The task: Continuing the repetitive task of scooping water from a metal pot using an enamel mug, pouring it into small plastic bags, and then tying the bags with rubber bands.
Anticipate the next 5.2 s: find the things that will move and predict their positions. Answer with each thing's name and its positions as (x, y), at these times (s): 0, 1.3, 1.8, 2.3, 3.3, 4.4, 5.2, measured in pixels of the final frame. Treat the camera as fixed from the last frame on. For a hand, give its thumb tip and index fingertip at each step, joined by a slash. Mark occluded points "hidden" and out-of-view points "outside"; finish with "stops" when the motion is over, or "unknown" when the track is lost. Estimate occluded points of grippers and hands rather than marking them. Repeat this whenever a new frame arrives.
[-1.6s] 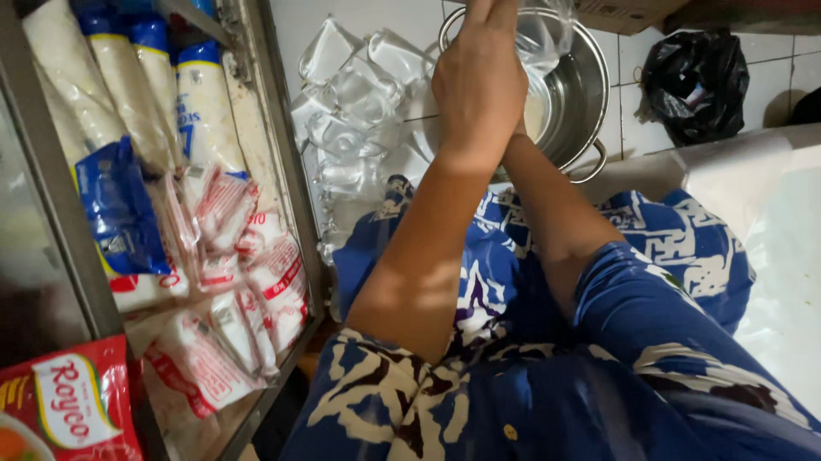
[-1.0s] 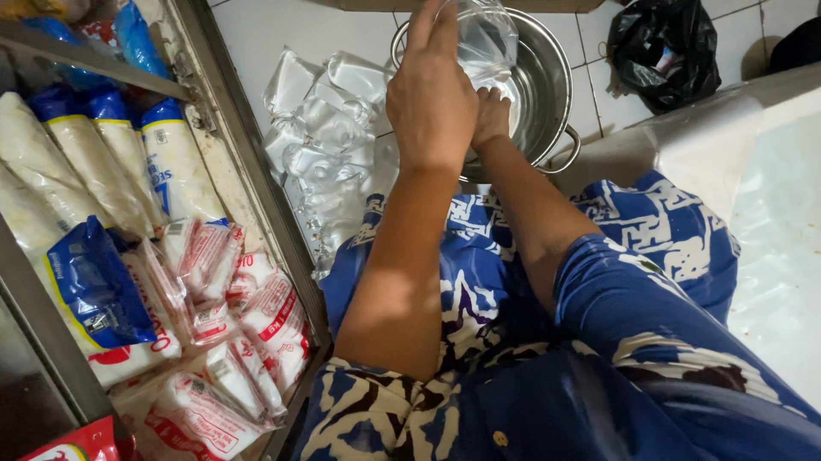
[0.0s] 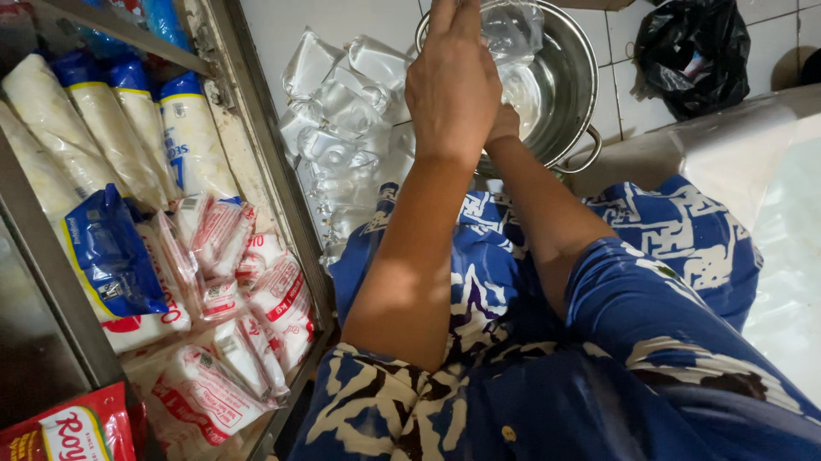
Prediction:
clear plastic bag: (511, 36) (508, 91) (531, 79) (546, 84) (550, 85) stops
green and white enamel mug: hidden (583, 50) (609, 14) (601, 18) (603, 21) (610, 14) (612, 10)
left hand: (477, 56)/(478, 6) (453, 88)/(482, 56) (486, 89)/(509, 47) (501, 87)/(528, 58) (520, 86)/(547, 35) (529, 81)/(549, 29) (531, 79)/(554, 29)
right hand: (479, 113)/(479, 114) (625, 64)/(628, 78) (659, 28)/(675, 54) (650, 26)/(680, 39) (645, 25)/(672, 10) stops

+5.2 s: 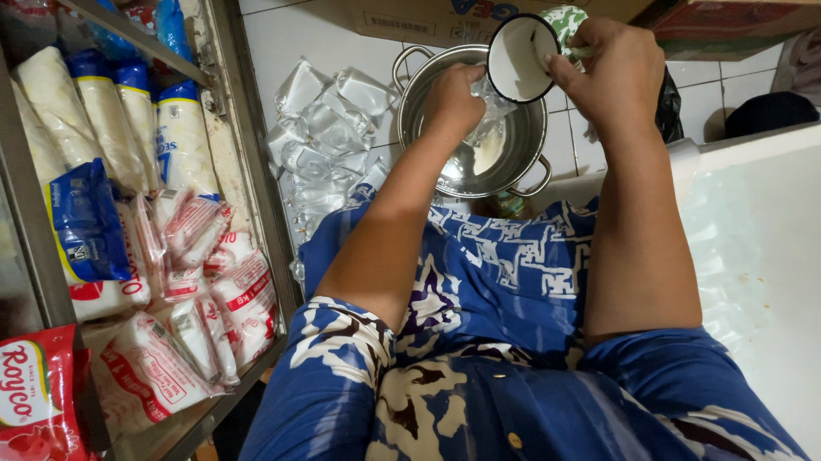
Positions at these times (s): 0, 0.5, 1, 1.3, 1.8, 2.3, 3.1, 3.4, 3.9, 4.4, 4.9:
clear plastic bag: (490, 109) (491, 109) (490, 109) (491, 108) (493, 106) (493, 102) (493, 98) (492, 99) (493, 96) (487, 91) (482, 89)
green and white enamel mug: (531, 55) (530, 54) (529, 53) (530, 53) (532, 47) (533, 41) (529, 28) (524, 24) (547, 19) (522, 64) (490, 104)
left hand: (472, 106)/(492, 68) (473, 105)/(492, 69) (474, 107)/(495, 69) (475, 106)/(494, 70) (477, 107)/(494, 70) (480, 107)/(492, 67) (485, 107)/(488, 66) (484, 108)/(489, 75) (480, 105)/(490, 61) (471, 98)/(482, 62) (466, 104)/(475, 63)
right hand: (552, 67)/(576, 54) (551, 68)/(574, 55) (548, 69)/(575, 58) (547, 70)/(572, 56) (547, 69)/(574, 57) (546, 68)/(575, 54) (541, 71)/(568, 52) (541, 64)/(568, 50) (583, 25)/(598, 40) (528, 83)/(531, 86) (472, 138)/(479, 144)

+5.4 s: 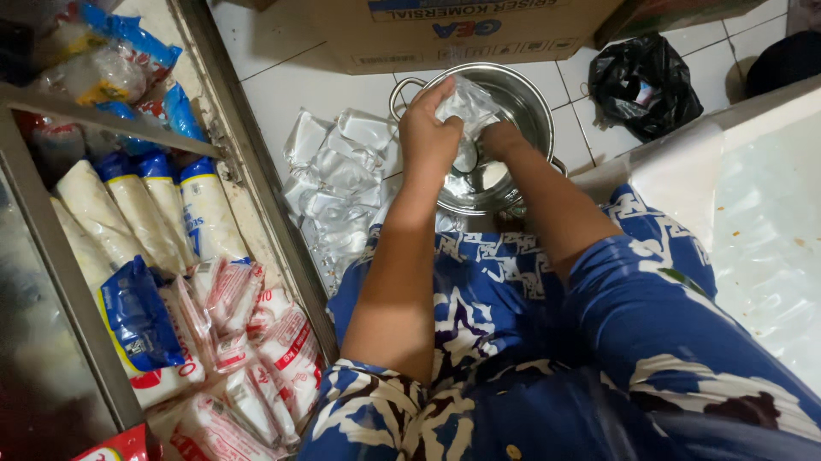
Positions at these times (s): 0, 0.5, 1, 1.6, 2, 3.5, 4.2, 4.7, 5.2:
clear plastic bag: (470, 109) (460, 119) (467, 124) (483, 123) stops
green and white enamel mug: (470, 151) (487, 109) (530, 45) (519, 51) (516, 61) (519, 64) stops
left hand: (452, 127)/(454, 81) (446, 125)/(449, 83) (449, 126)/(454, 86) (470, 123)/(472, 86) (471, 118)/(471, 86) (467, 118)/(465, 82) (472, 115)/(467, 81) (472, 113)/(469, 81) (469, 115)/(464, 88)
right hand: (486, 156)/(488, 153) (508, 121)/(508, 109) (571, 65)/(572, 70) (560, 64)/(574, 69) (558, 72)/(571, 71) (549, 84)/(561, 76) (548, 86)/(558, 78) (544, 88)/(554, 81) (540, 90)/(548, 80)

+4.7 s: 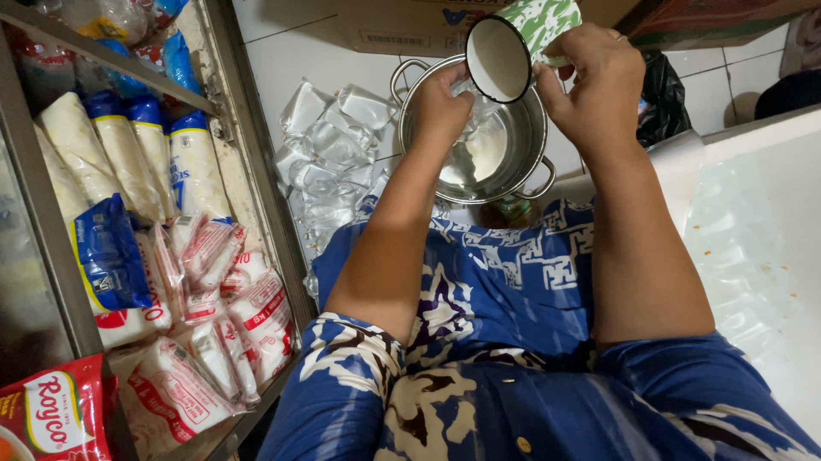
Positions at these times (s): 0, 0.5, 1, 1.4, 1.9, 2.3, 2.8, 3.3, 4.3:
clear plastic bag: (480, 115) (480, 115) (479, 114) (479, 111) (480, 106) (481, 103) (478, 99) (471, 98) (459, 94)
green and white enamel mug: (517, 50) (517, 50) (515, 49) (513, 46) (513, 40) (510, 35) (536, 37) (494, 132) (472, 154)
left hand: (471, 98)/(472, 66) (468, 100)/(467, 72) (467, 101)/(467, 72) (464, 103)/(474, 80) (465, 102)/(474, 84) (467, 98)/(474, 73) (464, 97)/(465, 61) (457, 96)/(456, 61) (442, 88)/(444, 58)
right hand: (543, 77)/(552, 71) (538, 79)/(547, 69) (534, 79)/(543, 75) (531, 79)/(540, 78) (529, 73)/(539, 74) (533, 66)/(541, 74) (571, 50)/(582, 51) (500, 131)/(509, 127) (493, 145)/(486, 101)

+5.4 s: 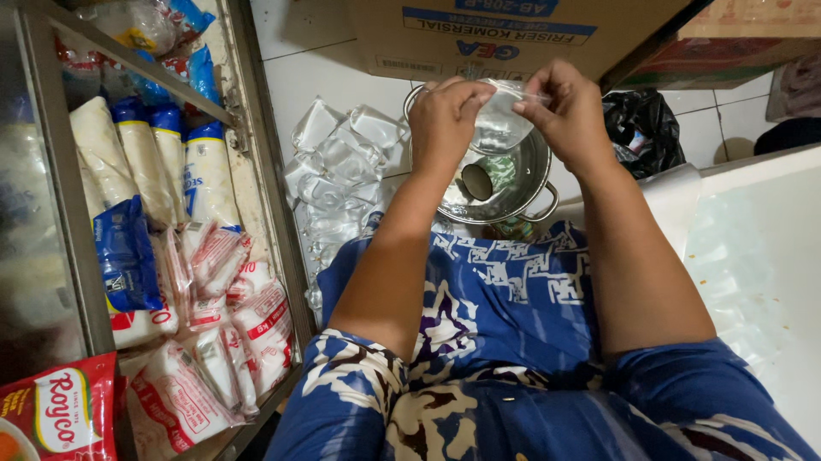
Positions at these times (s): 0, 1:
left hand: (484, 106)/(494, 100) (525, 153)/(524, 86)
right hand: (514, 115)/(530, 105) (500, 132)/(501, 133)

